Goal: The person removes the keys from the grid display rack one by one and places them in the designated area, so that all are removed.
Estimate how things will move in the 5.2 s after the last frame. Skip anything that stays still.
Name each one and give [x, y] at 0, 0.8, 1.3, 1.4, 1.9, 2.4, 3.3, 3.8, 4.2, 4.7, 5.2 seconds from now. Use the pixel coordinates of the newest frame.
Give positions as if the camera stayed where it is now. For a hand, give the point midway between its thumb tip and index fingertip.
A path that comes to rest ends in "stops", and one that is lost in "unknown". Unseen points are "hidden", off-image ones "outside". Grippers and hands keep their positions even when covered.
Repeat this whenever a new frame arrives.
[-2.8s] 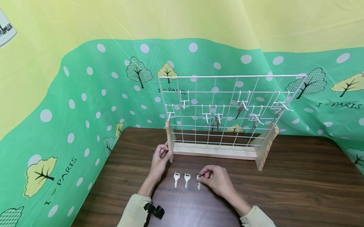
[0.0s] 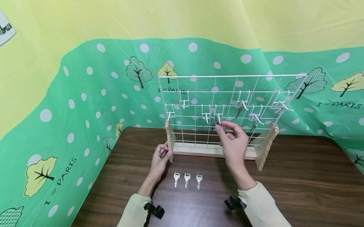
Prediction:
silver key with ring: [218, 122] [217, 127] [215, 129] [216, 129] [218, 130] [218, 132] [217, 149] [217, 155] [218, 163] [216, 171] [212, 180]
right hand: [225, 125] [225, 124] [224, 123] [223, 124] [226, 126] [226, 127] [225, 144] [224, 151] [224, 159] [223, 167] [220, 175]

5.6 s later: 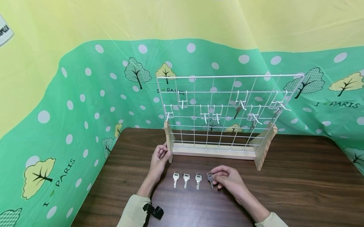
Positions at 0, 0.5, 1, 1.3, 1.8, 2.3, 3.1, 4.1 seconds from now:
right hand: [218, 177] [219, 179] [218, 180] [215, 182] [215, 182] [216, 181] [219, 169] [240, 126]

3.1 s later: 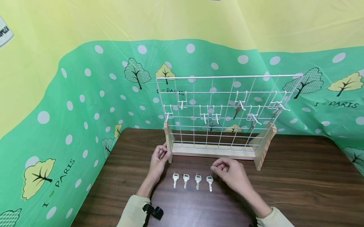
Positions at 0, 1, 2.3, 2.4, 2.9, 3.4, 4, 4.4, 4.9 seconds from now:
silver key with ring: [237, 112] [237, 112] [235, 117] [236, 117] [238, 120] [240, 121] [235, 136] [237, 141] [233, 152]
right hand: [218, 169] [239, 127] [240, 118] [240, 118] [244, 118] [247, 119] [245, 132] [245, 136] [241, 148]

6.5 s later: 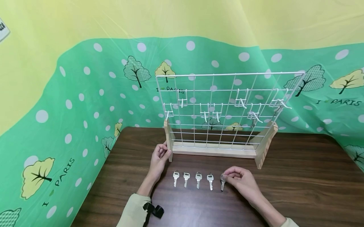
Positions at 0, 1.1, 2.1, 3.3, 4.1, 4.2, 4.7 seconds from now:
silver key with ring: [254, 123] [254, 123] [254, 123] [253, 122] [254, 129] [254, 129] [252, 137]
right hand: [229, 177] [229, 180] [243, 151] [260, 121] [263, 125] [264, 125] [264, 134]

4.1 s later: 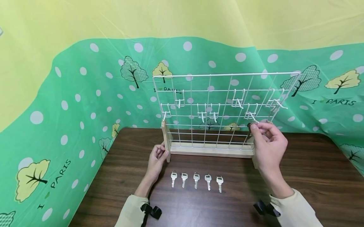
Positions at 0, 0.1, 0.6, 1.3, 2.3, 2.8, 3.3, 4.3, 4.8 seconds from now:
silver key with ring: [251, 129] [251, 129] [249, 137] [242, 161] [232, 180] [233, 186] stops
right hand: [260, 125] [261, 125] [261, 134] [251, 158] [240, 176] [241, 179] [241, 179] [274, 125] [283, 110]

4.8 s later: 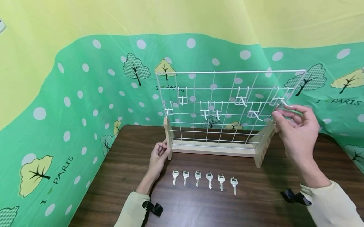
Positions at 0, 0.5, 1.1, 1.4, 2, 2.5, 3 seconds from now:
silver key with ring: [276, 110] [275, 114] [276, 115] [279, 115] [287, 118] [285, 141] hidden
right hand: [287, 109] [289, 110] [288, 107] [292, 107] [300, 112] [295, 133] unknown

